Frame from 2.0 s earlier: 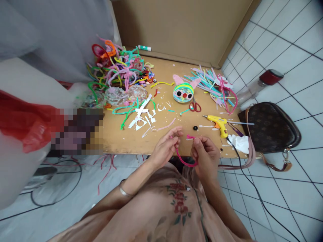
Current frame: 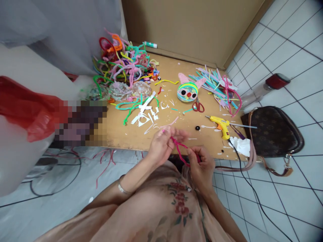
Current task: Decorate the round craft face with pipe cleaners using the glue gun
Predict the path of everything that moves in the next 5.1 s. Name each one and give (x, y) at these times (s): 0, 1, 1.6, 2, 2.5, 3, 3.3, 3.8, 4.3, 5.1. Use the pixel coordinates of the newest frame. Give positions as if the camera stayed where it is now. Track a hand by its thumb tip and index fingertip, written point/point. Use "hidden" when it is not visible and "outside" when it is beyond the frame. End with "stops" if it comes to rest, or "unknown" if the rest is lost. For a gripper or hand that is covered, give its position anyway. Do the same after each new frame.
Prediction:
hot pink pipe cleaner: (180, 151) (183, 151) (184, 143) (179, 138) (169, 133) (161, 124) (172, 112) (183, 121) (191, 93) (188, 103)
red-handled scissors: (198, 106) (198, 106) (198, 106) (198, 106) (198, 104) (214, 104) (199, 129) (194, 129) (212, 106) (208, 100)
left hand: (176, 126)/(175, 135) (183, 133)/(191, 141) (163, 119)/(164, 128) (189, 138)/(188, 146) (175, 131)/(177, 138) (167, 121)/(170, 129) (180, 109)/(179, 119) (183, 120)/(186, 127) (196, 94)/(195, 101) (188, 94)/(187, 97)
right hand: (188, 147)/(187, 154) (186, 147)/(184, 152) (195, 143)/(196, 151) (189, 134)/(187, 141) (201, 105)/(199, 106) (209, 100)/(209, 101) (212, 127)/(192, 123) (202, 122)/(185, 127) (207, 103)/(211, 103) (193, 94)/(190, 100)

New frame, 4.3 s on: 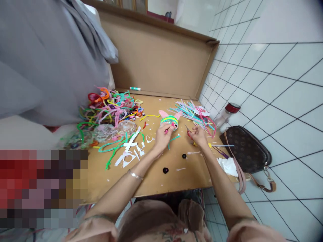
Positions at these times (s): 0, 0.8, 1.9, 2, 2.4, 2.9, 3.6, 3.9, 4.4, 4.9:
hot pink pipe cleaner: (170, 127) (169, 135) (165, 131) (164, 131) (167, 130) (172, 130) (167, 128) (167, 127) (170, 129) (170, 125)
red-handled scissors: (191, 133) (182, 124) stops
left hand: (174, 127)/(175, 132) (168, 128)/(168, 129) (161, 126)/(159, 132) (160, 127)/(159, 134) (159, 126)/(159, 130) (167, 129)/(167, 131) (157, 123)/(155, 128) stops
right hand: (187, 131)/(190, 130) (172, 128)/(171, 132) (166, 129)/(167, 133) (167, 130)/(168, 134) (173, 126)/(174, 131) (176, 125)/(175, 130) (173, 129)/(177, 133) (175, 126)/(180, 132) (178, 123)/(186, 133) (182, 121)/(183, 129)

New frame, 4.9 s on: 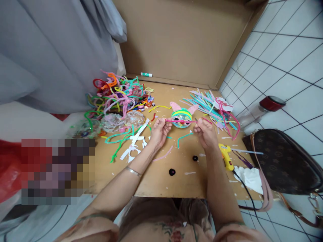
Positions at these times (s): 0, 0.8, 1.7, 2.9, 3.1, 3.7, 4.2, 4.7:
hot pink pipe cleaner: (182, 122) (185, 125) (183, 127) (181, 129) (181, 130) (180, 129) (177, 128) (182, 131)
left hand: (167, 117)/(164, 122) (177, 125)/(176, 129) (181, 129)/(180, 131) (181, 132)/(179, 134) (182, 133)/(179, 135) (178, 131)/(176, 132) (177, 129)/(175, 130) (181, 133)/(179, 135)
right hand: (198, 119)/(198, 127) (195, 122)/(197, 120) (183, 126)/(180, 126) (183, 128)/(181, 131) (182, 129)/(180, 132) (182, 128)/(179, 131) (179, 129)/(176, 132) (181, 132)/(180, 134)

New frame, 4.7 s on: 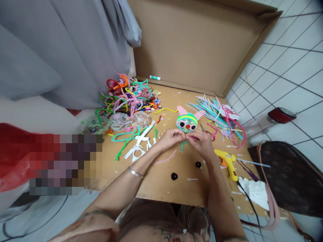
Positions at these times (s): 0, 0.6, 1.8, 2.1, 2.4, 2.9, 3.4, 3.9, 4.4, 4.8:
left hand: (186, 138)/(184, 139) (181, 134)/(181, 135) (185, 132)/(182, 137) (185, 134)/(182, 137) (182, 135)/(180, 137) (179, 133)/(179, 135) (181, 134)/(181, 137) (186, 135)/(182, 140) (185, 132)/(181, 137) (183, 130)/(179, 136)
right hand: (187, 136)/(184, 139) (187, 134)/(183, 136) (186, 133)/(183, 134) (185, 134)/(181, 135) (185, 133)/(181, 133) (182, 135)/(178, 134) (184, 134)/(181, 136) (184, 137)/(183, 139) (186, 134)/(185, 137) (182, 135)/(180, 137)

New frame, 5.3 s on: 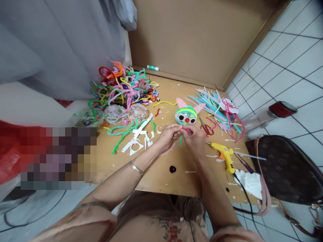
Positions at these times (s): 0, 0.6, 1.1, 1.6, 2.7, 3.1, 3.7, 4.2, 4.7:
hot pink pipe cleaner: (186, 130) (187, 129) (186, 127) (183, 131) (186, 127) (183, 129) (186, 130) (187, 130) (182, 126)

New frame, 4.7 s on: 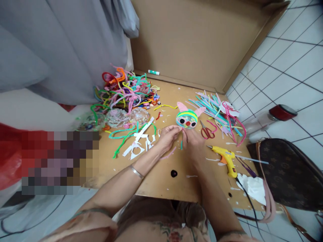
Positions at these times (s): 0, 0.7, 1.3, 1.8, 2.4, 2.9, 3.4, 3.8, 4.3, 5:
hot pink pipe cleaner: (182, 129) (184, 133) (185, 129) (178, 126) (176, 132) (181, 132) (182, 132) (180, 130) (177, 131) (181, 131)
left hand: (184, 128)/(180, 132) (184, 129)/(178, 134) (185, 127)/(181, 131) (179, 124)/(175, 128) (178, 128)/(172, 134) (179, 128)/(176, 136) (182, 131)/(179, 133) (180, 131)/(176, 133) (178, 128)/(173, 132) (181, 131)/(177, 134)
right hand: (184, 132)/(180, 133) (182, 132)/(179, 134) (183, 129)/(181, 129) (180, 126)/(177, 128) (176, 131)/(174, 134) (179, 131)/(178, 133) (181, 132)/(179, 133) (182, 131)/(179, 132) (177, 132)/(174, 133) (179, 131)/(177, 132)

